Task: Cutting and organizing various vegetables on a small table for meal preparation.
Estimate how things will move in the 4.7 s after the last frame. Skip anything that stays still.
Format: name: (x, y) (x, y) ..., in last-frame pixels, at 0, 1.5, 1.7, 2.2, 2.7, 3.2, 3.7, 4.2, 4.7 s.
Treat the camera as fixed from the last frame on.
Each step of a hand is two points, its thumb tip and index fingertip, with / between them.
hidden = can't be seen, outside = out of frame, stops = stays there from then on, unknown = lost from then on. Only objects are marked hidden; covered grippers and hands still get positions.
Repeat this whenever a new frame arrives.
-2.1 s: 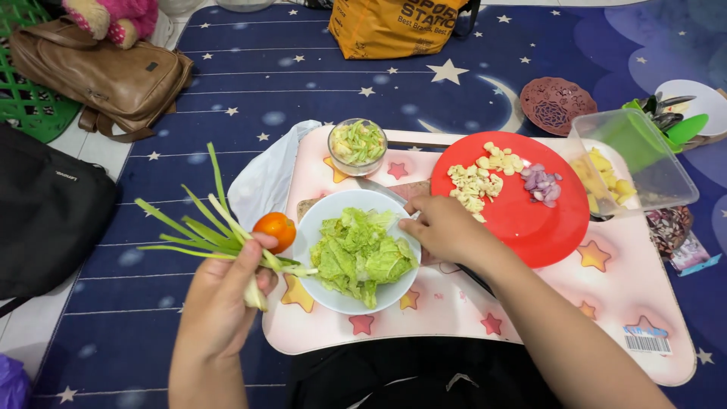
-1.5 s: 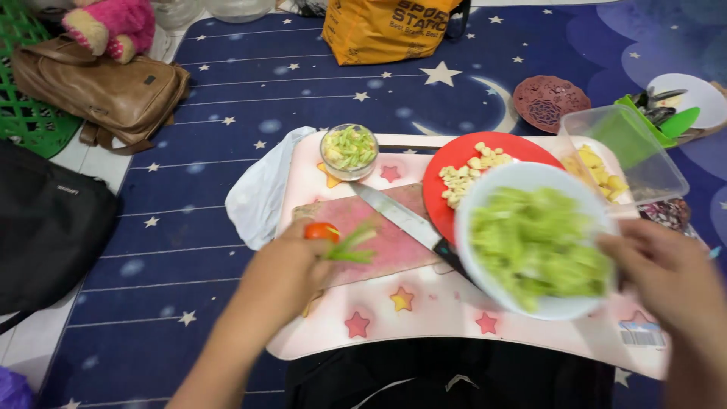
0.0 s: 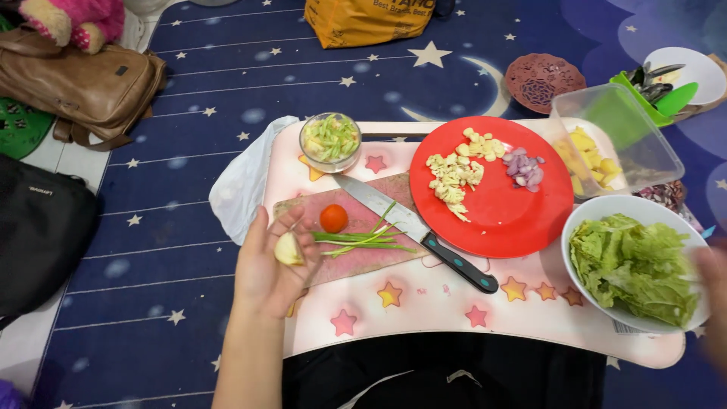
peeled onion piece: (289, 249) hidden (293, 264) (386, 208) (381, 206) stops
black-handled kitchen knife: (416, 229) (401, 224) (407, 230) (462, 238) (458, 239) (432, 235) (434, 233) stops
left hand: (266, 209)/(303, 211) (351, 267)/(340, 229) (319, 257)/(300, 226) (390, 223)/(395, 197) (397, 221)/(386, 200) (388, 245)/(382, 236) (382, 215)/(366, 206) (359, 203)/(360, 200) (191, 259)/(168, 239)
right hand: (661, 257)/(681, 241) (428, 262)/(438, 244) (435, 270)/(444, 247) (492, 289)/(502, 264) (484, 282)/(481, 263) (449, 270)/(455, 265) (453, 269)/(462, 269) (454, 271)/(462, 269) (460, 271)/(466, 262)

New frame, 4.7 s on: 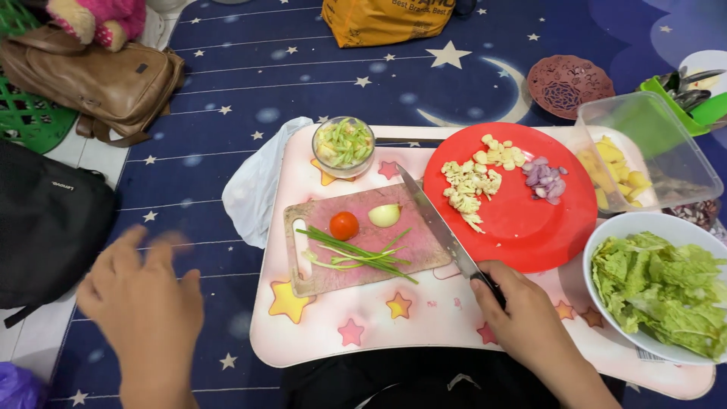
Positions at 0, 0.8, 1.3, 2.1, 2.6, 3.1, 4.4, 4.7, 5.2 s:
peeled onion piece: (384, 215) (402, 212) stops
black-handled kitchen knife: (451, 242) (441, 244) (442, 238) (422, 227) (434, 248) (431, 241) (427, 249) (435, 248) (428, 243)
left hand: (202, 262)/(180, 242) (393, 215)/(394, 208) (406, 222)/(399, 210) (401, 221)/(395, 215) (402, 216)/(395, 213) (401, 223)/(396, 217) (401, 220)/(391, 214) (398, 223)/(386, 217) (398, 224)/(388, 219)
right hand: (474, 284)/(480, 275) (463, 287)/(466, 270) (462, 281)/(474, 277) (438, 265)/(448, 265) (453, 291)/(467, 291) (449, 282)/(465, 283) (447, 295)/(458, 294) (454, 292)/(471, 291) (445, 285)/(459, 284)

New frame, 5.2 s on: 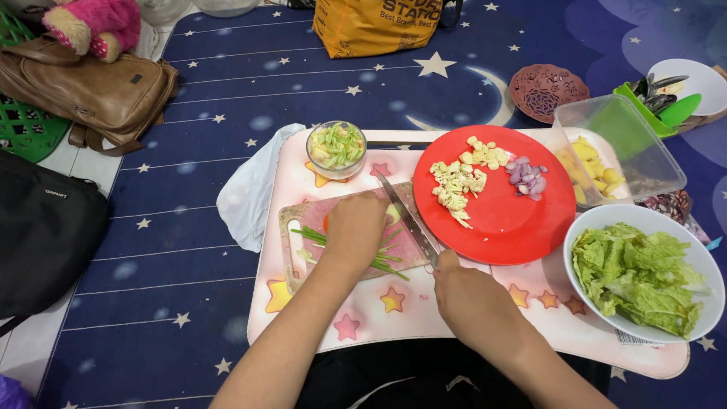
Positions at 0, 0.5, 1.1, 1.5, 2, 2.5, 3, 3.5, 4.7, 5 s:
peeled onion piece: (392, 212) (393, 213) (393, 212) (391, 212) (392, 212) (398, 213) (396, 212) (390, 213) (389, 225) (389, 227)
black-handled kitchen knife: (419, 237) (404, 223) (426, 260) (440, 262) (422, 249) (406, 231) (429, 268) (437, 262) (426, 256) (425, 258)
left hand: (390, 219)/(380, 215) (387, 220)/(378, 217) (387, 219)/(379, 219) (388, 219)/(378, 218) (385, 218)/(380, 220) (386, 218)/(378, 219) (380, 218)/(378, 219) (389, 242)/(388, 226) (383, 232)/(376, 229) (385, 230)/(378, 231)
right hand: (436, 277)/(449, 276) (427, 263)/(429, 256) (448, 307)/(459, 304) (466, 311)/(478, 304) (445, 296)/(459, 295) (435, 275)/(435, 266) (452, 312)/(463, 309) (461, 309)/(475, 302) (454, 305)/(470, 301) (453, 306)/(470, 304)

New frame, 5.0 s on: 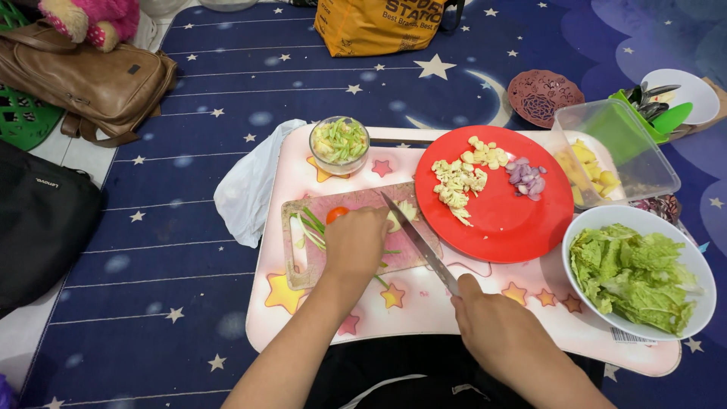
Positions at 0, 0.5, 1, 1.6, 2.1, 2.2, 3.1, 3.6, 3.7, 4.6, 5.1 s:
black-handled kitchen knife: (428, 253) (422, 250) (411, 235) (404, 231) (436, 262) (430, 255) (410, 237) (401, 230) (404, 233) (426, 258) (416, 243)
right hand: (456, 301)/(471, 299) (451, 297)/(462, 296) (436, 278)/(447, 273) (435, 279)/(437, 267) (459, 308)/(473, 302) (455, 304)/(470, 298) (433, 278)/(447, 276) (428, 269)/(434, 263) (431, 273)/(438, 268) (455, 304)/(469, 300) (438, 280)/(453, 280)

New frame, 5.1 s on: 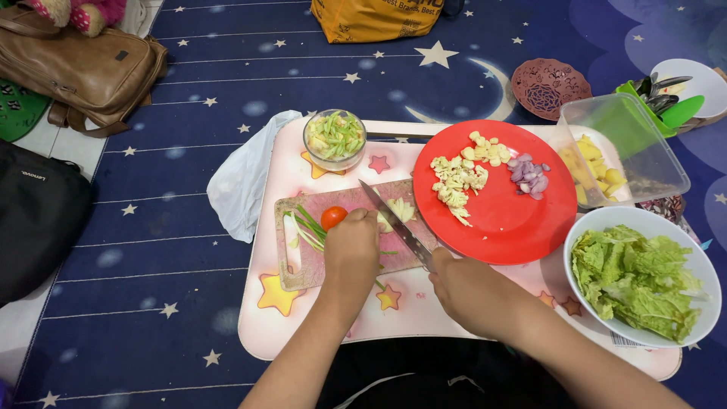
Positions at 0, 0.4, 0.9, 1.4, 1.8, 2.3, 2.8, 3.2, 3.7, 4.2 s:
black-handled kitchen knife: (410, 240) (393, 227) (414, 252) (425, 258) (418, 256) (399, 237) (380, 220) (412, 253) (418, 259) (439, 255)
left hand: (375, 221)/(374, 223) (373, 227)/(374, 225) (372, 227)/(371, 224) (378, 227)/(370, 218) (374, 226)/(372, 227) (366, 234)/(369, 229) (372, 230)/(370, 227) (375, 227)/(369, 227) (383, 237)/(370, 223) (378, 236)/(380, 216)
right hand: (432, 277)/(448, 277) (427, 265)/(430, 259) (449, 302)/(459, 293) (460, 311)/(470, 300) (452, 303)/(466, 299) (430, 277)/(445, 274) (416, 254)/(417, 248) (444, 298)/(456, 290) (455, 306)/(467, 298) (469, 306)/(479, 302)

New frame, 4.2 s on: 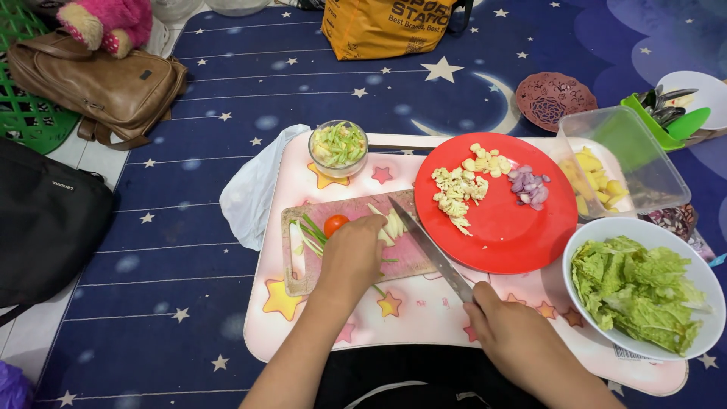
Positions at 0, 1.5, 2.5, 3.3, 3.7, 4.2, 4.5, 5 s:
black-handled kitchen knife: (440, 261) (422, 262) (409, 260) (398, 241) (411, 258) (398, 243) (410, 256) (419, 256)
left hand: (380, 242)/(382, 222) (382, 242)/(383, 229) (377, 243)/(380, 235) (378, 240)/(380, 235) (382, 240)/(380, 232) (378, 246)/(381, 239) (378, 242)/(379, 236) (380, 254)/(372, 224)
right hand: (469, 311)/(479, 307) (448, 300)/(454, 290) (456, 326)/(430, 258) (436, 296)/(418, 239) (466, 319)/(432, 252) (442, 300)/(417, 239) (466, 318)/(429, 253) (453, 303)/(435, 248)

